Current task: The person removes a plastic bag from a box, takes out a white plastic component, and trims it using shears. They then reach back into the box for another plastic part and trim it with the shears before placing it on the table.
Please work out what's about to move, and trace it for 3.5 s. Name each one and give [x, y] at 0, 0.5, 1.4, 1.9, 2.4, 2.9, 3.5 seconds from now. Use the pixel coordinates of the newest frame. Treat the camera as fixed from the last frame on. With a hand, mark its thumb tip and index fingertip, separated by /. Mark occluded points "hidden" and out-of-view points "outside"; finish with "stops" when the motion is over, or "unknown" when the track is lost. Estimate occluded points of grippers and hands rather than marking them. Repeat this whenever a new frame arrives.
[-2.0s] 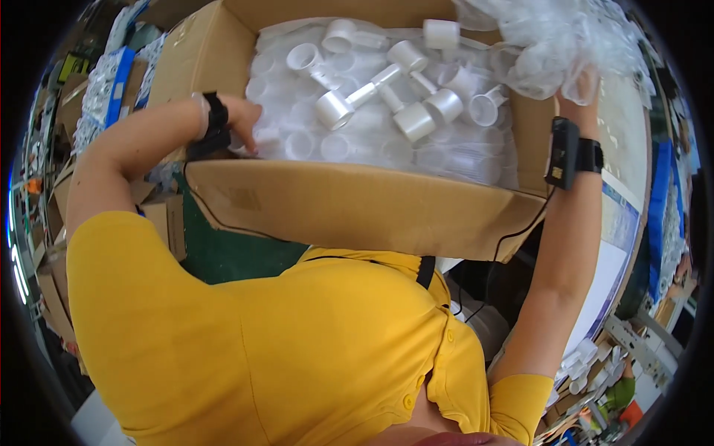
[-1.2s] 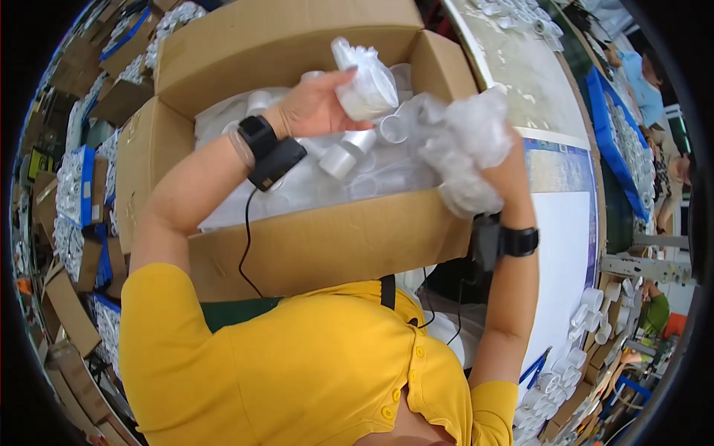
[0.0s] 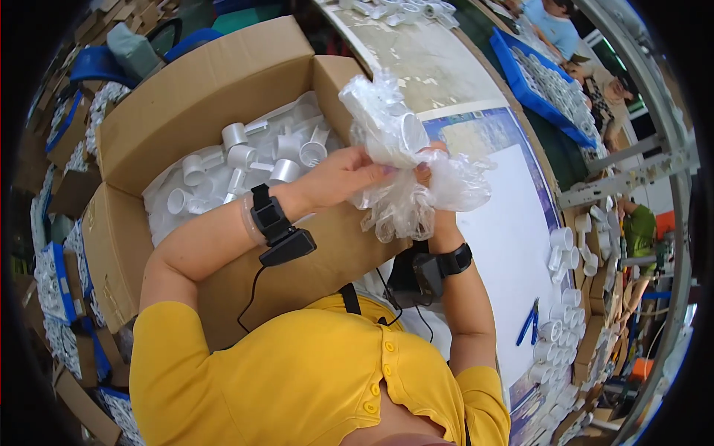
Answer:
crumpled clear plastic bag: [415, 184] [449, 210] [485, 275] [507, 273] [494, 278] [454, 334] [470, 293]
white plastic fan housing with handle: [393, 132] [437, 155] [495, 237] [420, 125] [328, 169] hidden hidden
left hand: [390, 169]/[400, 158] [422, 213]/[421, 206] [511, 218]/[509, 212] [377, 111]/[388, 115] [315, 165]/[307, 171] [295, 170]/[297, 149] [488, 321]/[497, 295]
right hand: [413, 160]/[411, 158] [464, 190]/[444, 175] [514, 262]/[499, 243] [542, 271]/[531, 252] [533, 273]/[523, 261] [492, 324]/[487, 310] [465, 284]/[487, 269]

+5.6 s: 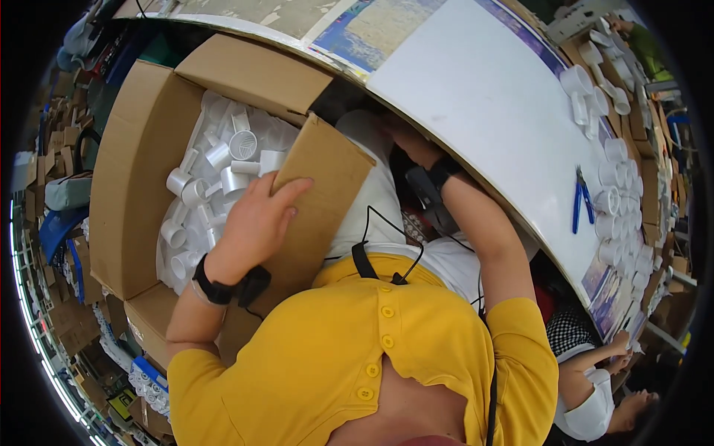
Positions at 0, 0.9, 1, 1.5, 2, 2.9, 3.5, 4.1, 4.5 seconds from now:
left hand: [290, 211]/[309, 181] [538, 138]/[544, 102] [536, 136]/[540, 101] [528, 150]/[528, 123] unknown

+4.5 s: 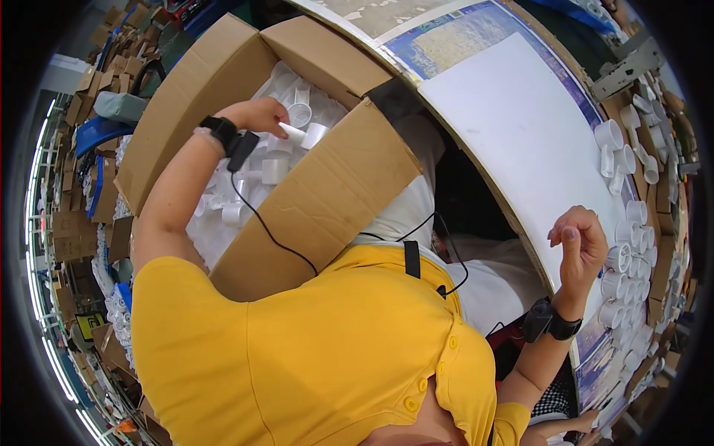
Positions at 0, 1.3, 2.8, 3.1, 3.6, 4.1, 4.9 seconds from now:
white plastic fan housing with handle: [310, 135] [620, 182] [587, 111] [583, 106] [589, 121] [596, 142] [591, 162]
blue-handled shears: [592, 246] [592, 246] [592, 246] [574, 188] [625, 204] [625, 201] [620, 196]
left hand: [282, 138]/[282, 127] [614, 164]/[610, 150] [583, 92]/[602, 129] [580, 94]/[600, 124] [587, 106]/[602, 137] [598, 161]/[601, 134] [585, 178]/[607, 126]
right hand: [568, 222]/[562, 231] [646, 207]/[636, 177] [566, 188]/[589, 178] [566, 201]/[587, 187] [634, 205]/[624, 185] [626, 197]/[620, 179] [599, 178]/[611, 178]

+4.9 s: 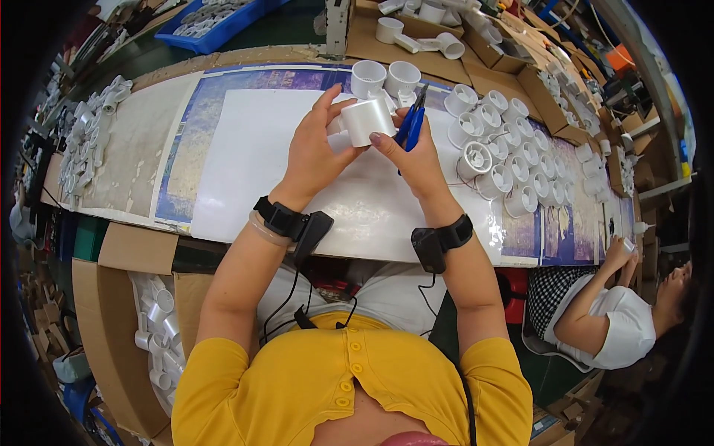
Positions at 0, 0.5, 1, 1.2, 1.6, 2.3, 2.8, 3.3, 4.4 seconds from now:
white plastic fan housing with handle: [365, 123] [392, 107] [421, 115] [410, 114] [364, 108] [324, 98] [323, 103] [315, 104] [320, 109]
blue-handled shears: [413, 122] [428, 122] [458, 123] [455, 118] [427, 114] [364, 112] [357, 117] [367, 119] [372, 127]
left hand: [366, 148]/[339, 85] [334, 114]/[329, 86] [362, 149]/[342, 84] [361, 150]/[337, 81] [351, 97]/[370, 89] [290, 79]/[327, 71] [299, 82]/[330, 76] [295, 82]/[325, 78] [304, 86]/[330, 82]
right hand: [373, 137]/[397, 112] [421, 113]/[408, 101] [453, 134]/[434, 91] [448, 133]/[434, 89] [428, 108]/[415, 90] [378, 129]/[384, 97] [368, 131]/[375, 114] [367, 129]/[372, 115] [359, 139]/[360, 134]

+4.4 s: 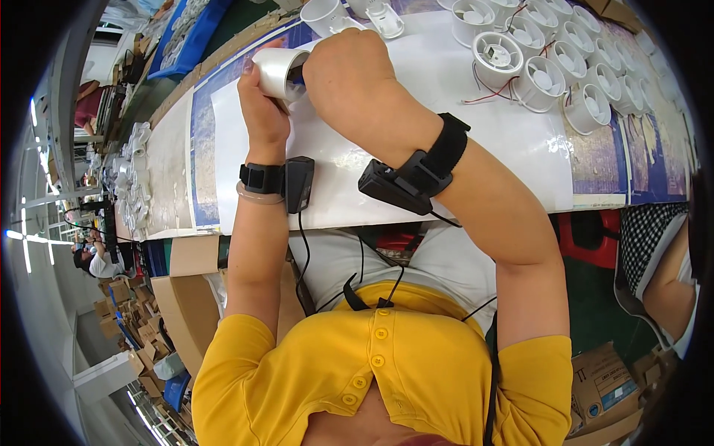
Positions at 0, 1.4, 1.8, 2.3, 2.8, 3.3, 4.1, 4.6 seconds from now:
white plastic fan housing with handle: [280, 75] [280, 69] [285, 75] [237, 82] [246, 81] [243, 86] [269, 68] [295, 39]
blue-handled shears: [299, 76] hidden [315, 77] [327, 77] [319, 92] [312, 88] outside outside
left hand: [246, 65]/[279, 43] [244, 61]/[279, 44] [244, 64]/[275, 49] [198, 83]/[229, 54] [207, 78]/[248, 51] [204, 80]/[244, 50] [244, 59]/[274, 53] [273, 24]/[297, 25]
right hand: [336, 86]/[337, 79] [322, 85]/[321, 72] [336, 85]/[340, 71] [345, 97]/[348, 92] [344, 114]/[316, 99] [337, 107]/[303, 85] outside outside

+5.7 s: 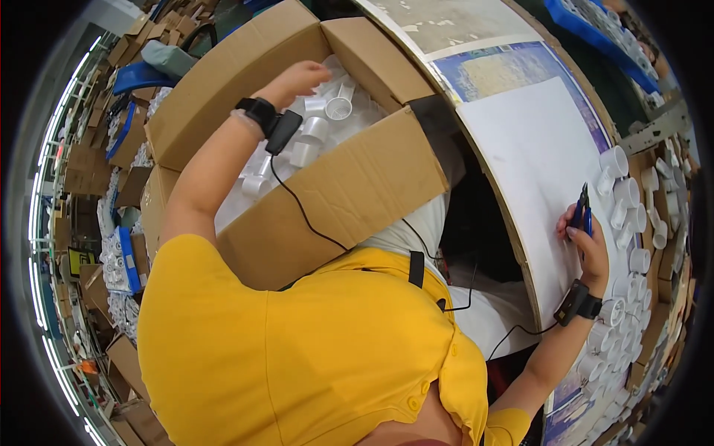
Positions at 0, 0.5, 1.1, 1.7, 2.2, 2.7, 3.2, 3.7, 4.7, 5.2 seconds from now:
white plastic fan housing with handle: [339, 106] [342, 99] [545, 142] [604, 183] [621, 168] [611, 154] [605, 161] [604, 172] stops
blue-handled shears: [582, 212] [582, 213] [614, 206] [625, 223] [625, 226] [612, 219] [617, 204] [604, 192] [604, 190] [601, 184]
left hand: [331, 71]/[329, 72] [339, 124]/[335, 96] [510, 151]/[549, 118] [592, 181]/[625, 179] [617, 117]/[627, 134] [605, 109]/[620, 136] [606, 122]/[616, 146] [608, 137]/[611, 157] [613, 145]/[611, 162] [611, 138]/[610, 159]
right hand: [573, 231]/[569, 217] [572, 230]/[568, 212] [612, 201]/[598, 195] [627, 218]/[615, 207] [626, 218]/[620, 202] [617, 213]/[609, 200] [612, 214]/[625, 205] [598, 207]/[614, 206] [598, 210]/[607, 211] [594, 203]/[602, 205]

